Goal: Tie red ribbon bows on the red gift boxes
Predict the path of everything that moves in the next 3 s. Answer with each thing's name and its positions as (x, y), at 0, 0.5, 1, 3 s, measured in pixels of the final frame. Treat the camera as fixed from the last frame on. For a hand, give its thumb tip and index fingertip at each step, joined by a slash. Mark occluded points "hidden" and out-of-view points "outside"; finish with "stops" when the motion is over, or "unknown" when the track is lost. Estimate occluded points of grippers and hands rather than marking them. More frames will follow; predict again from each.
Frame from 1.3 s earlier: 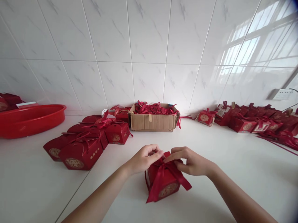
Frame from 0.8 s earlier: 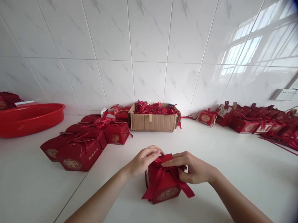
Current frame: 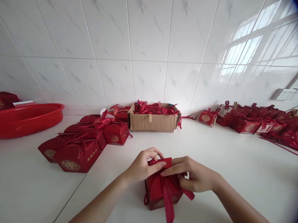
red gift box with ribbon bow: (164, 187) (166, 190) (165, 189) (235, 128)
left hand: (165, 163)/(153, 166) (171, 172)/(153, 170) (167, 175)/(155, 169) (84, 158)/(58, 149)
right hand: (184, 179)/(161, 177) (180, 174)/(180, 160) (187, 186)/(174, 152) (205, 150)/(207, 142)

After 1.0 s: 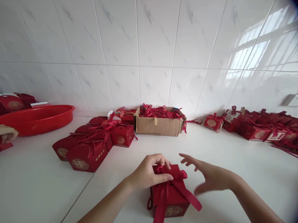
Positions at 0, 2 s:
red gift box with ribbon bow: (169, 195) (243, 134)
left hand: (174, 178)/(161, 171) (93, 158)/(69, 148)
right hand: (193, 192)/(180, 156) (211, 155)/(213, 147)

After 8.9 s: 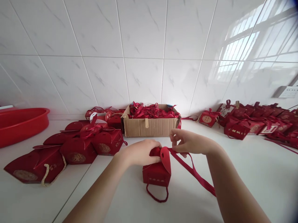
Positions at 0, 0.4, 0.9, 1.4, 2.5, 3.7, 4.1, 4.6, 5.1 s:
red satin ribbon: (192, 170) (192, 173) (187, 176) (182, 170) (171, 160) (138, 139) (166, 156) (171, 153) (169, 151)
left hand: (163, 158)/(163, 155) (164, 162)/(163, 155) (161, 154)/(162, 153) (157, 137)/(156, 142) (148, 146)/(148, 143) (108, 124)/(107, 126) (150, 150)/(151, 143) (141, 152)/(137, 151) (135, 146)/(136, 148)
right hand: (177, 148)/(175, 143) (174, 155)/(172, 149) (169, 152)/(169, 148) (162, 136)/(163, 140) (158, 140)/(169, 146) (174, 147)/(175, 149) (175, 168)/(180, 165) (180, 156)/(190, 158) (183, 156)/(195, 160)

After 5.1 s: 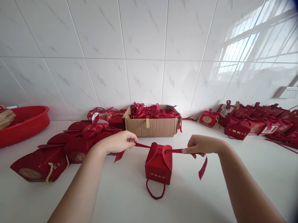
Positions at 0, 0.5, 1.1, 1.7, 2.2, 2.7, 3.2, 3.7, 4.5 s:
red gift box with red cord handle: (159, 164) (159, 164) (159, 164) (160, 171) (163, 183) (164, 201) (162, 195) stops
red satin ribbon: (170, 151) (156, 150) (167, 152) (169, 154) (173, 166) (174, 181) (173, 177) (173, 177) (175, 135)
left hand: (137, 145)/(138, 147) (132, 126)/(136, 125) (136, 120)/(143, 130) (145, 125)/(149, 122) (144, 124)/(125, 100) (137, 131)/(122, 100) (143, 133)/(140, 130) (146, 127)/(139, 123) (167, 142)/(166, 148)
right hand: (184, 155)/(196, 159) (192, 138)/(192, 146) (195, 117)/(183, 120) (194, 120)/(194, 115) (197, 126)/(198, 120) (197, 131)/(199, 124) (198, 131)/(199, 124) (200, 128)/(202, 121) (183, 139)/(181, 118)

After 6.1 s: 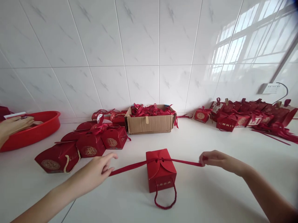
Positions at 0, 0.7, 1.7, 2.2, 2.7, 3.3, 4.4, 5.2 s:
red gift box with red cord handle: (161, 170) (164, 166) (168, 159) (171, 162) (174, 166) (174, 167) (173, 171) (171, 171)
red satin ribbon: (159, 160) (163, 156) (165, 150) (171, 151) (174, 145) (173, 150) (171, 150) (168, 153)
right hand: (203, 158)/(201, 163) (169, 149)/(175, 154) (178, 145)/(186, 159) (179, 147)/(174, 147) (177, 146)/(174, 145) (177, 147)/(175, 153) (173, 148)/(174, 160) (172, 156)/(169, 157)

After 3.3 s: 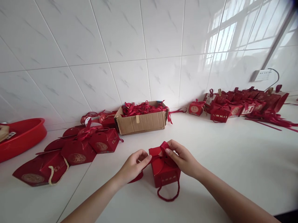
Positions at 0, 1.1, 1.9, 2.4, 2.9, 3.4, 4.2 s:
red gift box with red cord handle: (165, 168) (164, 173) (162, 173) (160, 173) (160, 173) (158, 176) (158, 179)
red satin ribbon: (163, 151) (160, 151) (158, 154) (156, 152) (158, 151) (161, 161) (157, 166)
left hand: (152, 154)/(148, 161) (157, 153)/(153, 159) (157, 155)/(156, 156) (155, 152)/(154, 150) (158, 158)/(160, 155) (156, 159)/(160, 159) (149, 156)/(155, 156)
right hand: (166, 149)/(164, 155) (161, 149)/(164, 162) (162, 157)/(158, 159) (157, 157)/(159, 167) (158, 155)/(156, 161) (166, 158)/(166, 152) (166, 163)/(155, 169)

